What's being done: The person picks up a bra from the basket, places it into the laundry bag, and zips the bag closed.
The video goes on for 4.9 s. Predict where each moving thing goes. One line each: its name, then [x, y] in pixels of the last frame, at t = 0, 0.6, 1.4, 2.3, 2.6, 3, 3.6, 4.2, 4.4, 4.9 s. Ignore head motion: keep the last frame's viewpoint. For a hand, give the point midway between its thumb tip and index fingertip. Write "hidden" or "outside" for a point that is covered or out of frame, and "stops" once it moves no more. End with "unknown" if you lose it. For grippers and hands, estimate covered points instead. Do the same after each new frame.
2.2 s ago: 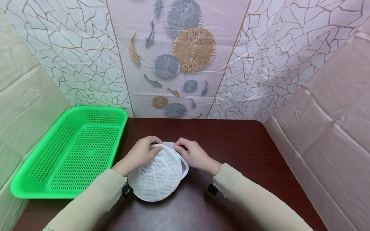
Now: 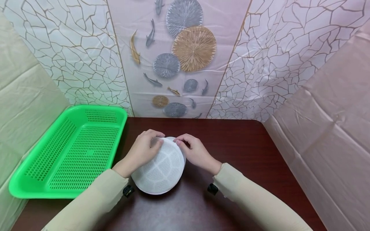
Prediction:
round white mesh laundry bag: [158, 166] [155, 167] [154, 166] [152, 165] [152, 165] [151, 165] [151, 164] [150, 162] [152, 161] [157, 159]
left hand: [167, 138] [167, 141] [163, 139] [167, 139] [168, 142] [167, 141] [165, 140] [161, 136] stops

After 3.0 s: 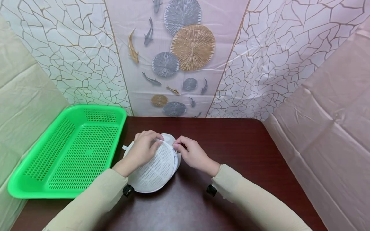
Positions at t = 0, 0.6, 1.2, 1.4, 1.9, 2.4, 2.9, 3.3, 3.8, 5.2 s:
round white mesh laundry bag: [150, 164] [150, 164] [149, 162] [151, 160] [156, 158] [155, 160] stops
left hand: [166, 141] [164, 139] [160, 136] [160, 133] [159, 133] [169, 140] stops

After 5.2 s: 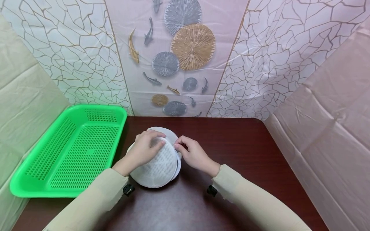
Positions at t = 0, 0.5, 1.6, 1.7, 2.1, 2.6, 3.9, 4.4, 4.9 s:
left hand: [168, 139] [168, 141] [163, 135] [163, 134] [159, 134] [168, 137] [168, 139] [165, 136] [171, 141]

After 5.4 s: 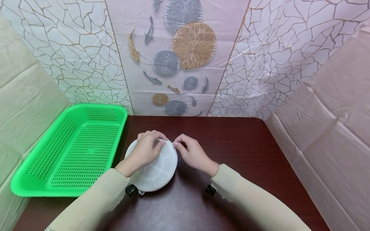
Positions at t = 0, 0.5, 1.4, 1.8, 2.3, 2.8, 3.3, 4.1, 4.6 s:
left hand: [169, 141] [168, 140] [162, 136] [168, 138] [172, 141] [171, 141] [169, 139] [171, 141] [168, 141]

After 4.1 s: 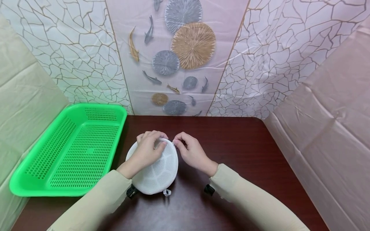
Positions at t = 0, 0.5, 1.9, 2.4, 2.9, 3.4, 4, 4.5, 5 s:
left hand: [171, 141] [167, 140] [170, 141] [168, 140] [165, 138] [162, 137] [160, 135] [171, 141] [172, 144]

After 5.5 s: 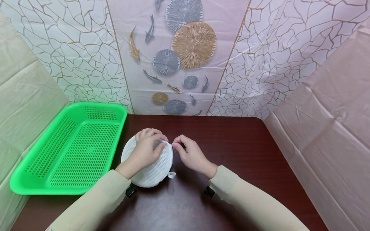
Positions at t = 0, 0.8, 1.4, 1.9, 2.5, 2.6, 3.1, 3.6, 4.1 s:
round white mesh laundry bag: [147, 160] [146, 160] [144, 160] [144, 160] [145, 161] [146, 161] [150, 162] [156, 163] [155, 162]
left hand: [171, 143] [167, 140] [162, 138] [160, 137] [158, 136] [158, 136] [155, 135] [148, 141] [142, 147]
right hand: [177, 145] [176, 148] [175, 150] [175, 150] [178, 150] [179, 150] [184, 148] [188, 146] [184, 147]

